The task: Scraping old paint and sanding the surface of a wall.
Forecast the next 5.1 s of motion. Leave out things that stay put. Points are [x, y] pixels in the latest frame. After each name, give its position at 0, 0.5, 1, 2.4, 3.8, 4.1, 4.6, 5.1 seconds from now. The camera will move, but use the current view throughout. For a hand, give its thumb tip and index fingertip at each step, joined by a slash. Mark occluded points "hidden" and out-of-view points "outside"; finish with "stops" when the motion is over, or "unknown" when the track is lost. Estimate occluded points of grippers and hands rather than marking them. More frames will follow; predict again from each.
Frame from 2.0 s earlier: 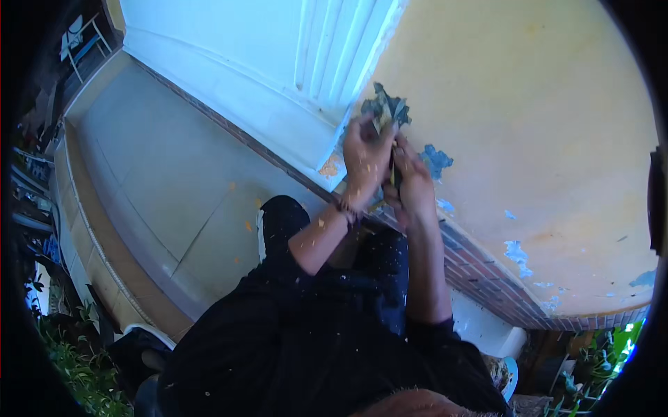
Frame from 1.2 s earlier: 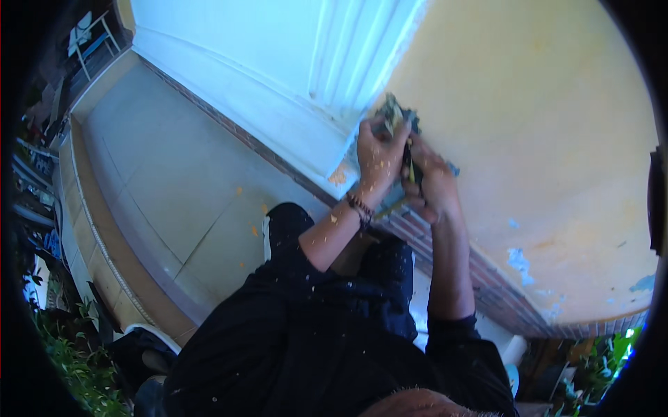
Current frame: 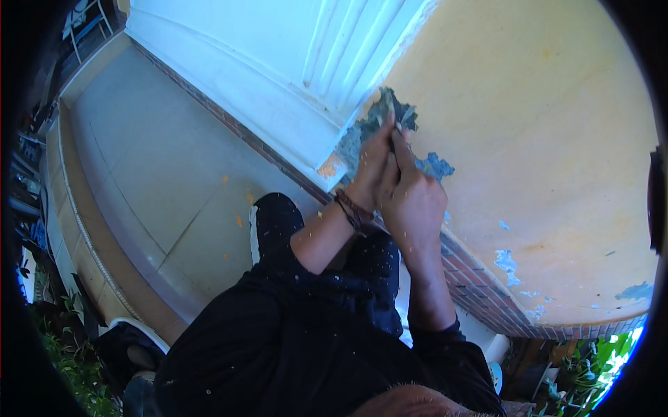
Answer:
paint scraper with black and yellow handle: [392, 140] [393, 145] [393, 143] [382, 138] [370, 154] [368, 172] stops
left hand: [388, 116]/[404, 136] [385, 112]/[394, 132] [388, 115]/[395, 134] [380, 114]/[388, 142] [366, 124]/[375, 147] [365, 136]/[375, 160] [379, 159]/[368, 140] [374, 153]/[363, 135]
right hand: [396, 158]/[398, 138] [394, 166]/[399, 142] [391, 166]/[396, 141] [380, 169]/[388, 144] [368, 173]/[376, 149] [372, 186]/[385, 162] [380, 174]/[372, 157] [380, 171]/[371, 157]

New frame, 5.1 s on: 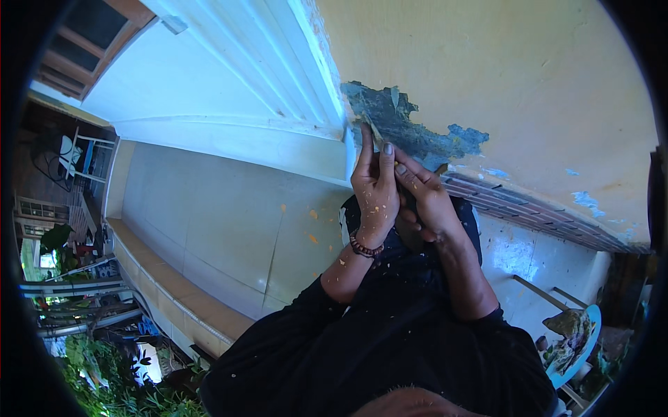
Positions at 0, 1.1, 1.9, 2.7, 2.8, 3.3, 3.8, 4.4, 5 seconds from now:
paint scraper with black and yellow handle: [395, 164] [411, 163] [403, 167] [390, 153] [394, 159] [395, 154] [395, 139] [392, 156] [394, 145]
left hand: [387, 143]/[369, 124] [396, 143]/[373, 128] [389, 137]/[370, 119] [380, 129]/[358, 110] [380, 124]/[359, 105] [382, 123]/[361, 105] [385, 114]/[358, 96] [384, 134]/[361, 113] [388, 126]/[359, 104]
right hand: [401, 163]/[387, 146] [412, 159]/[396, 147] [402, 160]/[388, 145] [395, 151]/[379, 135] [396, 145]/[380, 129] [395, 150]/[382, 133] [402, 141]/[386, 124] [393, 154]/[382, 137] [402, 146]/[387, 130]

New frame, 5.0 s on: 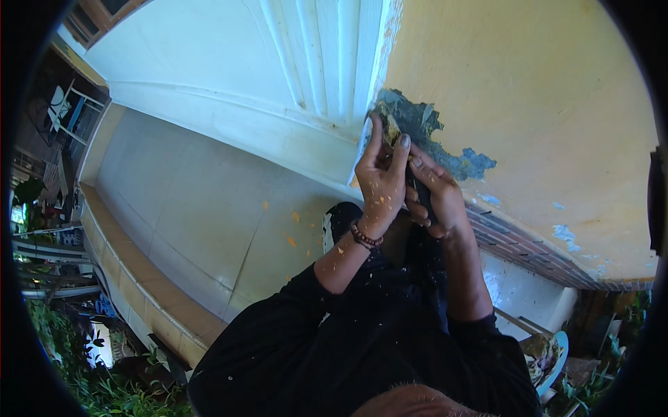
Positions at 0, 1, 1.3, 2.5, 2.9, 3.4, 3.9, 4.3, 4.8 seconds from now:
paint scraper with black and yellow handle: [408, 163] [410, 167] [416, 175] [411, 194] [405, 186] [400, 188] [398, 186] [400, 178] [394, 187]
left hand: [406, 144]/[381, 119] [409, 139]/[380, 112] [412, 156]/[383, 127] [401, 161]/[380, 145] [401, 160]/[383, 144] [396, 160]/[378, 146] [390, 155]/[373, 142] [398, 155]/[379, 139] [391, 149]/[375, 135]
right hand: [417, 165]/[403, 148] [422, 164]/[407, 148] [424, 175]/[410, 160] [414, 189]/[402, 176] [411, 186]/[400, 173] [405, 185]/[395, 172] [403, 184]/[391, 172] [409, 181]/[397, 167] [402, 182]/[392, 168]

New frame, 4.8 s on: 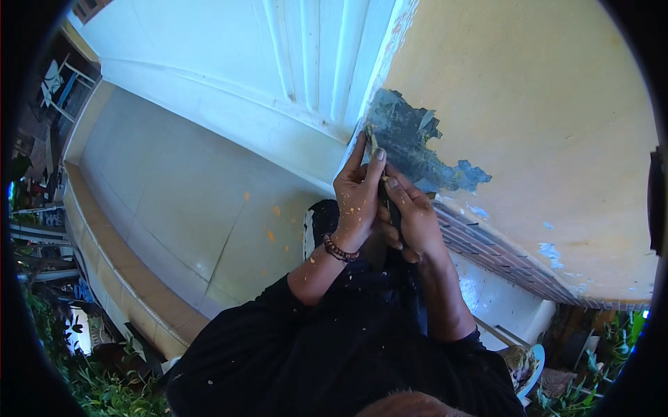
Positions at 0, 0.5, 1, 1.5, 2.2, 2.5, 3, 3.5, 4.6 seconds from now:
paint scraper with black and yellow handle: [384, 181] [400, 181] [395, 174] [392, 165] [381, 160] [376, 156] [387, 192] [375, 225] [386, 227]
left hand: [386, 142]/[369, 126] [399, 153]/[378, 132] [391, 148]/[371, 130] [390, 135]/[370, 117] [387, 127]/[377, 124] [381, 115]/[371, 115] [376, 121]/[349, 92] [353, 211]/[347, 183] [383, 241]/[372, 216]
right hand: [394, 178]/[384, 162] [410, 180]/[397, 165] [407, 175]/[396, 161] [407, 164]/[391, 146] [394, 163]/[381, 136] [393, 154]/[379, 127] [389, 188]/[380, 169] [371, 240]/[373, 222] [383, 240]/[394, 225]

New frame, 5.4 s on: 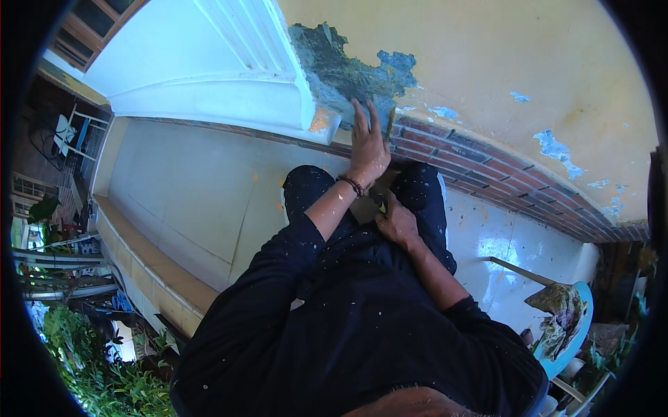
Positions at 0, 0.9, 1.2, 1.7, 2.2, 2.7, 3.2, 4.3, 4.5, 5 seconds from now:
paint scraper with black and yellow handle: [379, 201] [369, 150] [371, 150] [366, 139] [375, 151] [396, 191] [411, 187] [535, 135] [528, 125] [524, 125]
left hand: [379, 138]/[367, 101] [372, 137]/[374, 143] [368, 138]/[374, 146] [358, 133]/[367, 145] [344, 158]/[351, 166] [380, 174]/[386, 176] [389, 170]/[393, 168] [502, 105]/[506, 75] [495, 98]/[513, 59] [494, 95]/[523, 63]
right hand: [380, 215]/[390, 193] [371, 144]/[366, 148] [367, 147]/[364, 152] [368, 135]/[363, 138] [366, 156]/[363, 156] [476, 237]/[494, 224] [581, 318]/[578, 330] [427, 408]/[434, 409] [455, 385]/[461, 386] [487, 357]/[494, 361]

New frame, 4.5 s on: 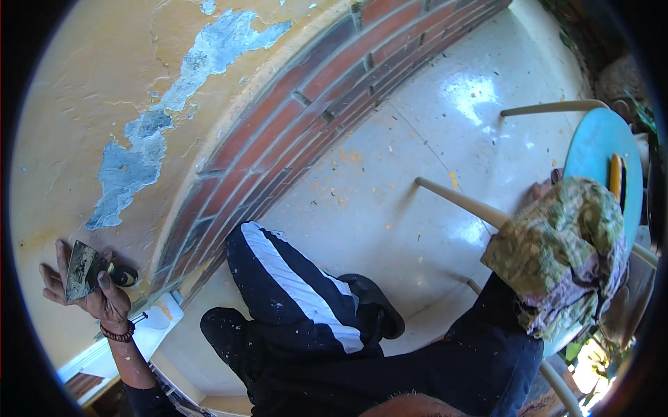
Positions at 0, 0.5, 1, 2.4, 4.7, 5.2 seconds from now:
paint scraper with black and yellow handle: [99, 272] [106, 257] [99, 269] [232, 339] stops
brown sandpaper roll: hidden hidden hidden [227, 345] [245, 358] [253, 359]
left hand: [100, 266]/[56, 255] [99, 255]/[51, 264] [100, 274]/[62, 241] [145, 399]/[137, 390] unknown
right hand: [538, 265]/[546, 258] [544, 206]/[553, 202] [518, 208]/[532, 214] [280, 285]/[279, 267] [262, 351]/[246, 350] [269, 359]/[249, 343]

